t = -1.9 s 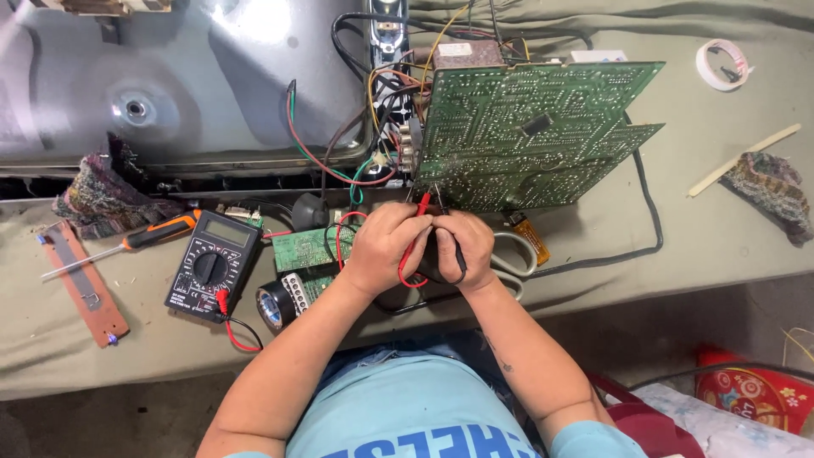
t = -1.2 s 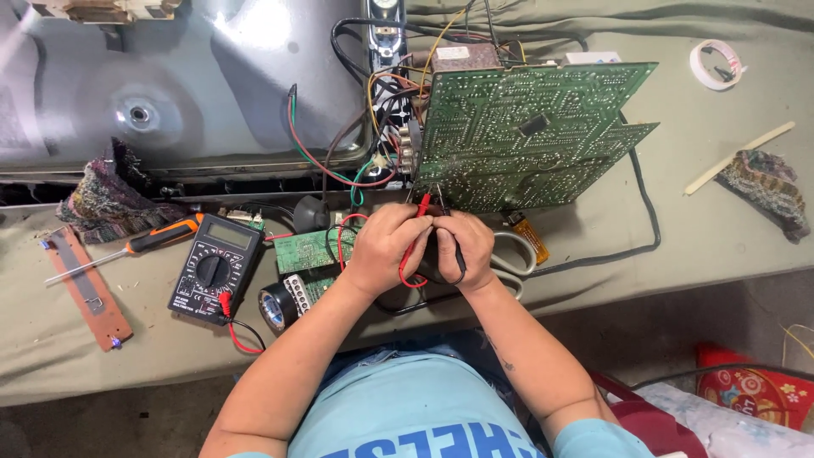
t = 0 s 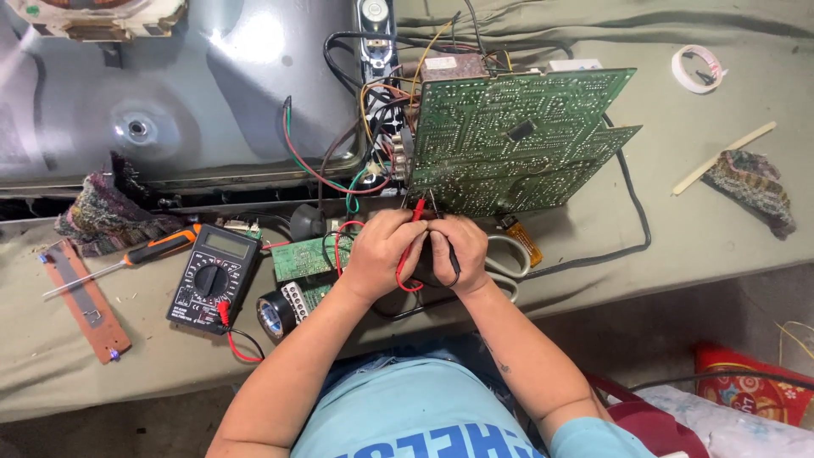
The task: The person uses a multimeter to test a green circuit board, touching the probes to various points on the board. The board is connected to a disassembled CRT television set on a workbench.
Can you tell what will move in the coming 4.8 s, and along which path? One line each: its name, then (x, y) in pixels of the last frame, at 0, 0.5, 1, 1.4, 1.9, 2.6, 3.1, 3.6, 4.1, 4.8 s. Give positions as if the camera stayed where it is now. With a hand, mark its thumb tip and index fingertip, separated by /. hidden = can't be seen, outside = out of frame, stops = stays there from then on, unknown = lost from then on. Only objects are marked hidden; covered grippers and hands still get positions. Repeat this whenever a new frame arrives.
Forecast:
red multimeter probe: (418, 211) (417, 212) (419, 214) (419, 213) (419, 212) (418, 214) (412, 214) (416, 219) (420, 200) (413, 193)
black multimeter probe: (439, 220) (439, 216) (437, 219) (441, 218) (437, 219) (437, 218) (447, 220) (446, 217) (452, 198) (441, 196)
left hand: (420, 234)/(423, 226) (420, 233)/(424, 225) (422, 235)/(424, 226) (424, 235)/(427, 227) (423, 234)/(425, 226) (416, 235)/(422, 229) (411, 236)/(418, 229) (417, 239)/(424, 229) (425, 223)/(429, 211) (419, 218)/(425, 204)
right hand: (435, 234)/(425, 227) (436, 233)/(426, 227) (435, 235)/(426, 230) (438, 233)/(428, 228) (435, 234)/(425, 229) (447, 239)/(430, 224) (442, 240)/(433, 232) (429, 247)/(427, 225) (429, 236)/(440, 210) (428, 230)/(425, 212)

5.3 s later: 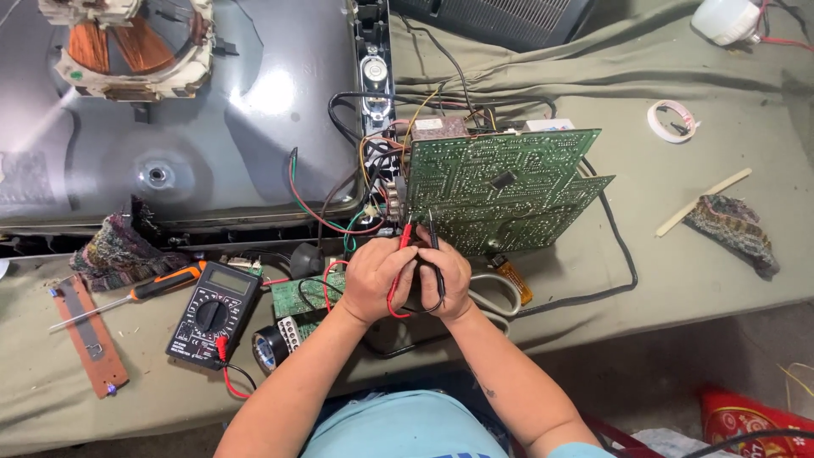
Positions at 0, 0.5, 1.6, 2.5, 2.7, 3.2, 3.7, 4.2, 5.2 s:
left hand: (413, 262)/(417, 248) (412, 279)/(406, 244) (402, 258)/(399, 248) (413, 264)/(416, 252) stops

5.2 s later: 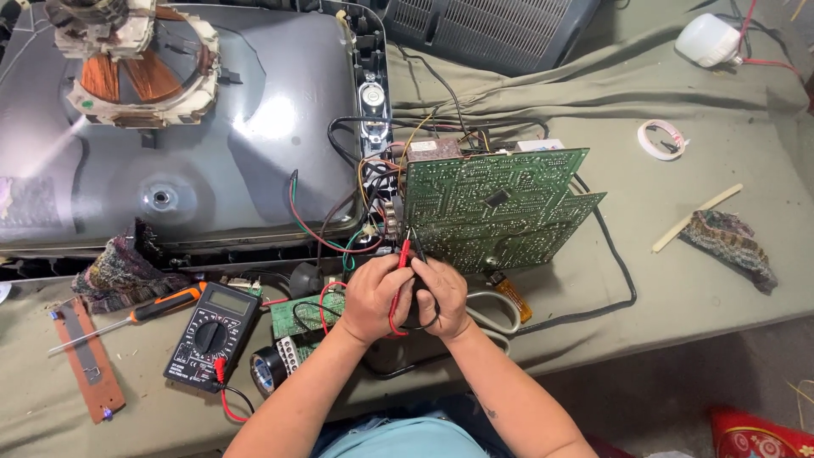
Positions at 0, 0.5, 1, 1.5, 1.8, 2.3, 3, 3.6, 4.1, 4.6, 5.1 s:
black multimeter probe: (420, 251) (419, 253) (418, 255) (417, 255) (418, 264) stops
left hand: (411, 279)/(413, 269) (411, 282)/(412, 276) (409, 278)/(411, 272) (408, 279)/(409, 277) (406, 283)/(407, 278) stops
right hand: (424, 297)/(412, 259) (431, 302)/(412, 260) (433, 303)/(412, 263) (427, 305)/(407, 262) (437, 312)/(410, 272) (426, 294)/(413, 272) stops

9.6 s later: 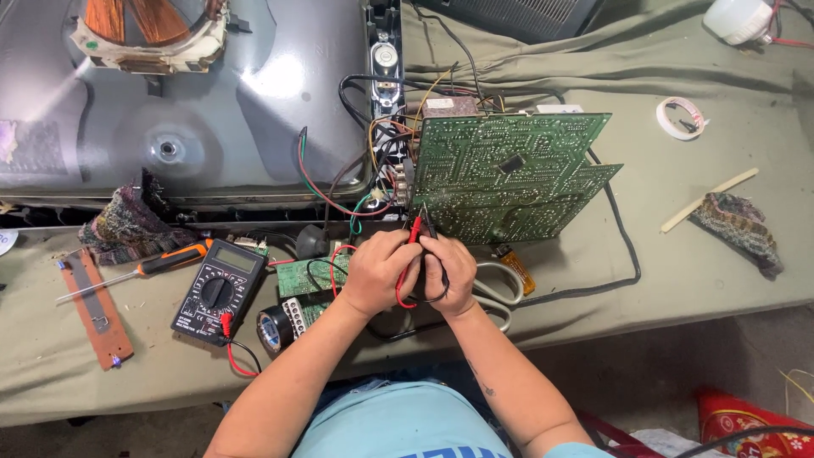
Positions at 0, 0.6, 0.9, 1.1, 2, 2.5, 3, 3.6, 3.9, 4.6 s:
red multimeter probe: (415, 230) (428, 232) (433, 229) (431, 229) (434, 230) (435, 230) (435, 231) (437, 232) (437, 234) (433, 237)
black multimeter probe: (431, 230) (445, 238) (450, 235) (452, 234) (453, 235) (454, 234) (454, 234) (455, 234) (456, 235) (453, 241)
left hand: (417, 256)/(419, 249) (432, 261)/(434, 250) (437, 256)/(440, 245) (436, 260)/(436, 245) (436, 259)/(439, 244) (436, 260)/(439, 246) (436, 259)/(439, 248) (438, 259)/(441, 248) (438, 262)/(441, 251) (432, 262)/(439, 251)
right hand: (432, 256)/(420, 239) (444, 267)/(438, 244) (449, 263)/(444, 241) (448, 267)/(444, 241) (451, 262)/(444, 238) (454, 261)/(445, 239) (452, 259)/(444, 240) (452, 259)/(446, 239) (451, 261)/(447, 241) (440, 265)/(439, 246)

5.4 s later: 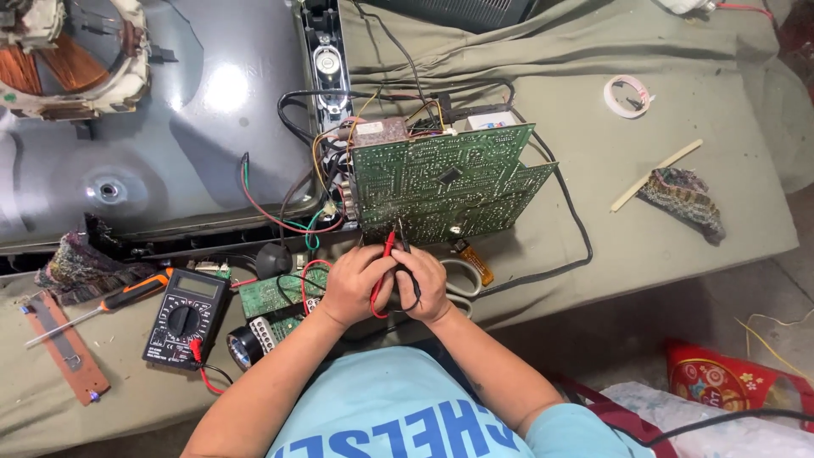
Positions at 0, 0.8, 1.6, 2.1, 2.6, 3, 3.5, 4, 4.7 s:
red multimeter probe: (388, 246) (386, 240) (387, 242) (382, 243) (379, 245) (380, 246) (379, 246) (362, 259) (370, 260)
black multimeter probe: (406, 246) (404, 239) (406, 239) (402, 242) (404, 245) (410, 244) (404, 245) (411, 264) (396, 271)
left hand: (387, 269)/(395, 262) (384, 269)/(390, 263) (387, 268)/(391, 264) (389, 270)/(389, 258) (387, 270)/(388, 262) (385, 269)/(388, 262) (384, 269)/(387, 262) (369, 285)/(372, 278) (373, 285)/(369, 282)
right hand: (401, 273)/(394, 251) (392, 272)/(389, 246) (397, 270)/(391, 244) (392, 276)/(388, 246) (390, 276)/(391, 245) (394, 273)/(396, 246) (389, 273)/(387, 251) (403, 292)/(397, 276) (390, 290)/(388, 289)

